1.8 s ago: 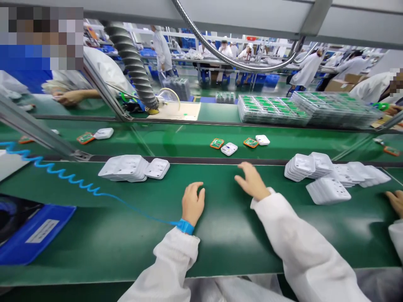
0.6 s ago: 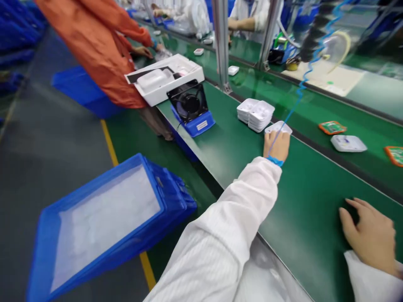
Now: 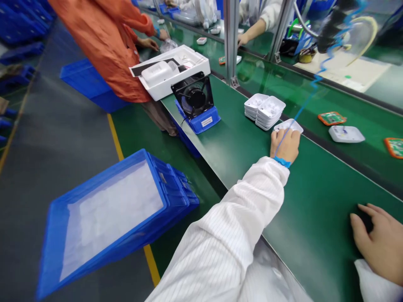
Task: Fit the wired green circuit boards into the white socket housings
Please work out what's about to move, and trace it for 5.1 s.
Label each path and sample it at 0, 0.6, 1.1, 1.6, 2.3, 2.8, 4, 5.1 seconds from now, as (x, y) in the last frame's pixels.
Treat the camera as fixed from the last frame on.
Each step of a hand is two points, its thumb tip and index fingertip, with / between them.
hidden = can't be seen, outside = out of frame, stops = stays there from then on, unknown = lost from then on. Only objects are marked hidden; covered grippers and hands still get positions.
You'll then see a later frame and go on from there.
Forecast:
left hand: (295, 137)/(295, 137) (343, 173)/(350, 171) (402, 207)/(397, 199) outside/(385, 192) outside/(386, 193) (399, 200)/(383, 192) (397, 200)/(380, 191) (400, 202)/(381, 191)
right hand: (353, 215)/(356, 205) (359, 213)/(358, 205) (369, 199)/(368, 195) (360, 195)/(367, 197) (365, 199)/(369, 197) stops

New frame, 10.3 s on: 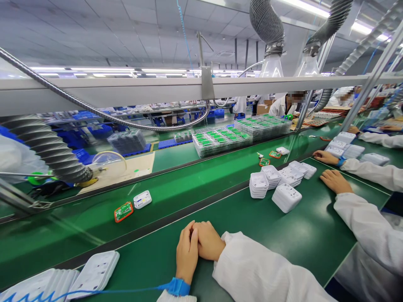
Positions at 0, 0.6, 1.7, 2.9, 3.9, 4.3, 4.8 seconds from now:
wired green circuit board in orange frame: (264, 162) (264, 162) (264, 162) (264, 162) (210, 181) (183, 198) outside
left hand: (194, 229)/(195, 223) (194, 229)/(194, 222) (194, 230)/(194, 223) (194, 230)/(195, 222) (192, 229)/(188, 221) (189, 230)/(192, 223) (183, 238)/(186, 238)
right hand: (194, 238)/(192, 236) (194, 237)/(192, 236) (194, 238)/(192, 236) (194, 238)/(192, 237) (217, 182)/(221, 177) (204, 192)/(204, 192) (200, 230)/(198, 227)

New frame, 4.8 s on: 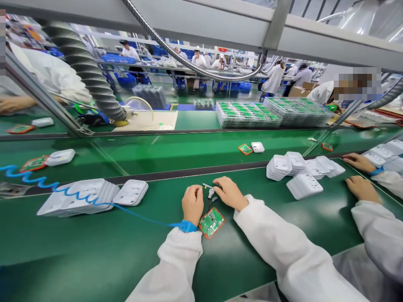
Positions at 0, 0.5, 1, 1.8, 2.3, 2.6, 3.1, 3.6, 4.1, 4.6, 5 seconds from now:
wired green circuit board in orange frame: (212, 221) (216, 221) (216, 215) (211, 221) (206, 224) (211, 219) (216, 215) (218, 220) (219, 217) (219, 216) (216, 215)
white socket housing: (131, 192) (131, 192) (131, 192) (131, 192) (135, 187) (135, 186) (194, 200) (202, 203) (204, 204) (203, 207) (201, 207)
left hand: (201, 189)/(203, 190) (212, 201)/(214, 201) (212, 199)/(211, 198) (205, 198)/(205, 199) (144, 190)/(141, 192) (147, 191)/(142, 190) (196, 200)/(195, 201) (193, 200)/(194, 195) (200, 212)/(202, 192) (200, 200)/(198, 196) (197, 199)/(197, 195)
right hand: (215, 188)/(214, 185) (212, 187)/(211, 187) (217, 195)/(216, 198) (211, 196)/(209, 194) (202, 198)/(209, 194) (208, 195)/(211, 195) (214, 193)/(212, 193) (210, 200)/(206, 199) (211, 198)/(206, 196) (206, 200)/(206, 194) (204, 201)/(205, 198)

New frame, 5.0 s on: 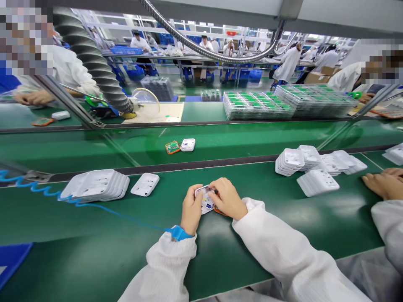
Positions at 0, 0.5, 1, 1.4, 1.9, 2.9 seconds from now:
wired green circuit board in orange frame: (220, 210) (231, 191) (230, 190) (231, 191) (221, 185) (229, 218)
right hand: (209, 194)/(209, 191) (210, 194)/(210, 197) (209, 195)/(209, 199) (207, 197)/(209, 201) (210, 200)/(213, 198) (210, 204)/(210, 197)

